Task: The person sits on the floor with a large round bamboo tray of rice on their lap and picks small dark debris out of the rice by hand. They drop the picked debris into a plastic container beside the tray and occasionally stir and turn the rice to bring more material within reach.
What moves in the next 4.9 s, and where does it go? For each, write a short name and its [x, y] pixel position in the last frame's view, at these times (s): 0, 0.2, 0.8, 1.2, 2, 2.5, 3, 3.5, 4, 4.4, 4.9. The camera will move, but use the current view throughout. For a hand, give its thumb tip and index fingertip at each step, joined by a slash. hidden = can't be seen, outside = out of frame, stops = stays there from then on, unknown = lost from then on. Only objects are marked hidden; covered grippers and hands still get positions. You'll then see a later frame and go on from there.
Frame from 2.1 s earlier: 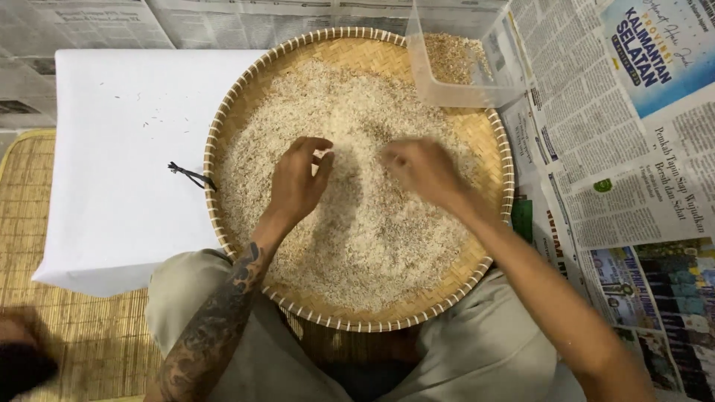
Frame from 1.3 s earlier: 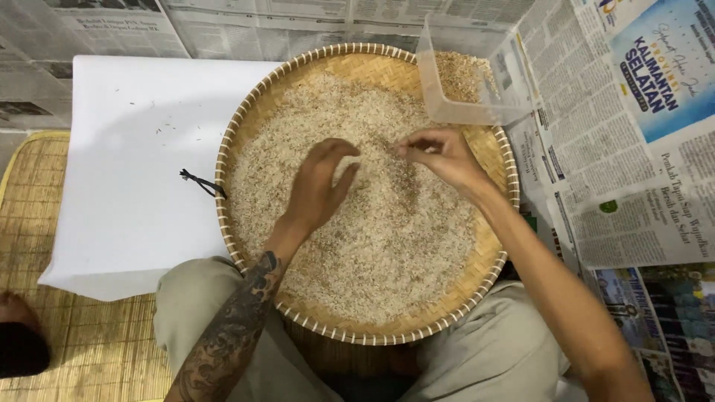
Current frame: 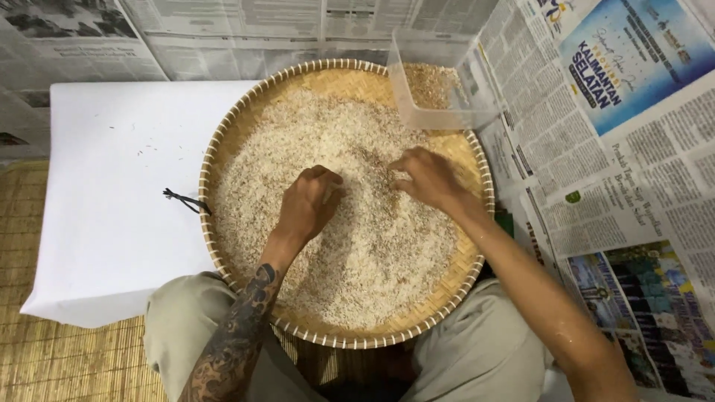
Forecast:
left hand: [338, 195]/[341, 185] [338, 194]/[342, 186] [373, 154]/[376, 155] [382, 152]/[385, 151] [354, 174]/[356, 158] [330, 186]/[329, 165] [343, 183]/[348, 167] [375, 162]/[373, 159] [375, 162]/[372, 160] [372, 162]/[371, 160] [371, 167]/[371, 165]
right hand: [397, 184]/[392, 170] [393, 179]/[392, 175] [416, 156]/[414, 156] [411, 153]/[411, 154] [410, 152]/[410, 164] [464, 106]/[460, 111] [395, 181]/[393, 180] [410, 168]/[405, 173] [412, 155]/[410, 159] [398, 187]/[396, 182] [412, 164]/[409, 168]

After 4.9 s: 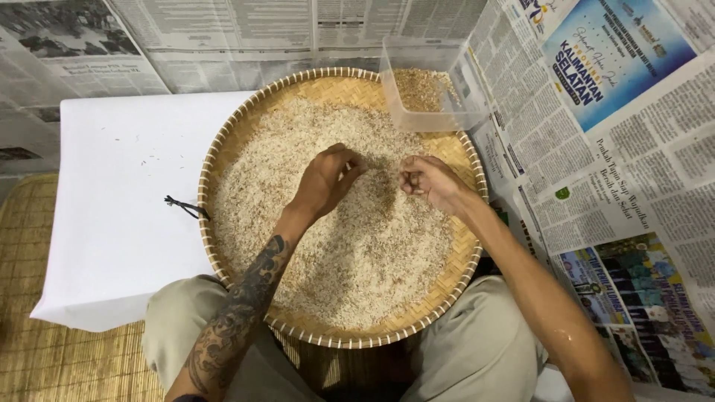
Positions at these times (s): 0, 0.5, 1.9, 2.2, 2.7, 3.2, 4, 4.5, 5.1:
left hand: [362, 169]/[363, 167] [364, 174]/[366, 171] [347, 201]/[344, 186] [324, 204]/[322, 196] [342, 183]/[347, 173] [355, 205]/[358, 169] [329, 201]/[329, 188] [342, 198]/[345, 184] [342, 199]/[346, 186]
right hand: [403, 165]/[400, 169] [395, 193]/[390, 194] [390, 168]/[382, 164] [367, 161]/[360, 156] [378, 169]/[372, 167] [386, 176]/[384, 186] [391, 197]/[387, 193] [390, 193]/[391, 182] [386, 189]/[388, 185]

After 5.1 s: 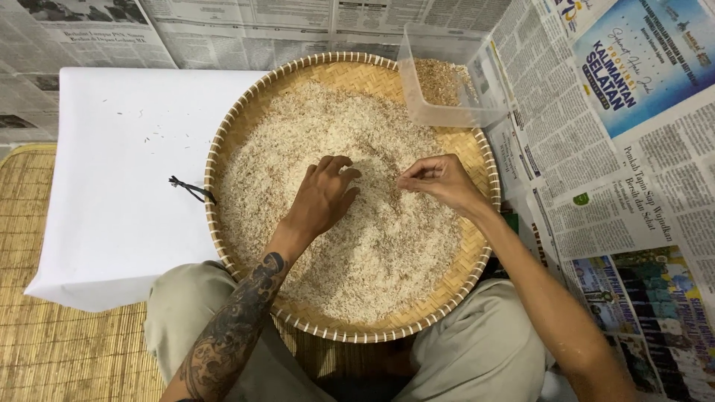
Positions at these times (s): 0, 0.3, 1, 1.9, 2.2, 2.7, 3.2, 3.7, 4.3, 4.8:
left hand: [353, 190]/[358, 178] [354, 193]/[357, 159] [367, 203]/[365, 192] [368, 177]/[373, 163] [341, 195]/[338, 168] [352, 205]/[356, 193] [348, 183]/[347, 156] [342, 181]/[340, 164] [322, 170]/[308, 168] [317, 147]/[310, 150]
right hand: [400, 183]/[401, 179] [416, 151]/[413, 148] [376, 151]/[373, 147] [386, 149]/[377, 167] [389, 159]/[390, 161] [344, 135]/[342, 106] [380, 160]/[373, 159] [386, 145]/[382, 151] [399, 153]/[398, 154] [398, 153]/[395, 145]

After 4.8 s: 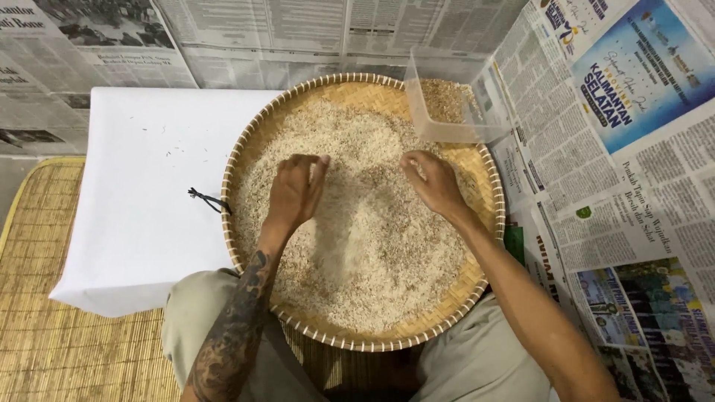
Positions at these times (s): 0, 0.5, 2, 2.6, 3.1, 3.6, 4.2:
left hand: [327, 158]/[320, 161] [350, 174]/[350, 165] [348, 205]/[351, 202] [344, 192]/[346, 192] [341, 184]/[341, 176] [372, 186]/[377, 177] [357, 200]/[343, 170]
right hand: [405, 166]/[402, 158] [391, 176]/[383, 165] [375, 224]/[375, 216] [390, 172]/[386, 175] [375, 168]/[375, 169] [399, 174]/[396, 181] [468, 55]/[472, 47]

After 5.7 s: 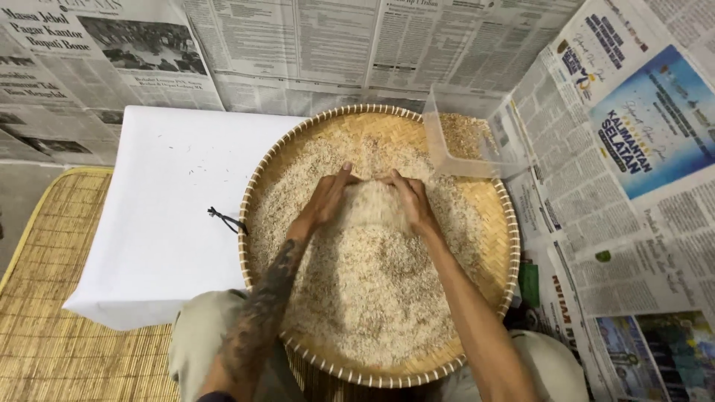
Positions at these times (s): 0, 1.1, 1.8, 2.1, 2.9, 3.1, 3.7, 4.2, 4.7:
left hand: [346, 162]/[366, 188] [329, 148]/[346, 152] [334, 174]/[361, 191] [355, 197]/[368, 214] [366, 255]/[366, 248] [361, 241]/[362, 236] [361, 236]/[359, 234] [363, 239]/[361, 236] [395, 242]/[396, 241]
right hand: [397, 173]/[384, 186] [370, 154]/[358, 160] [390, 171]/[366, 189] [408, 200]/[393, 213] [377, 255]/[374, 252] [392, 242]/[391, 239] [420, 246]/[418, 239] [417, 262]/[413, 262] [420, 229]/[417, 226]

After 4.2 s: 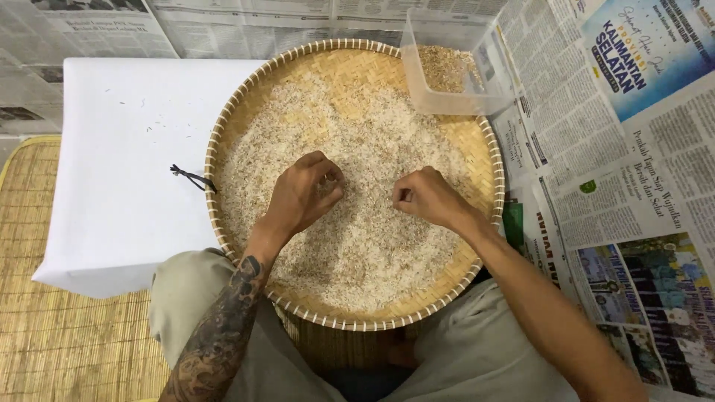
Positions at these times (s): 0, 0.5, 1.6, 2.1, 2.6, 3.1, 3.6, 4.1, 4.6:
left hand: [341, 187]/[339, 183] [373, 186]/[375, 184] [326, 165]/[309, 148] [348, 170]/[341, 163] [342, 168]/[325, 176] [357, 140]/[366, 150] [343, 156]/[351, 155] [307, 192]/[309, 192] [309, 184]/[306, 180]
right hand: [400, 207]/[396, 207] [401, 171]/[397, 168] [465, 8]/[467, 1] [380, 161]/[376, 167] [391, 177]/[403, 184] [392, 127]/[387, 135] [401, 167]/[387, 158] [352, 198]/[351, 190] [422, 222]/[420, 219]

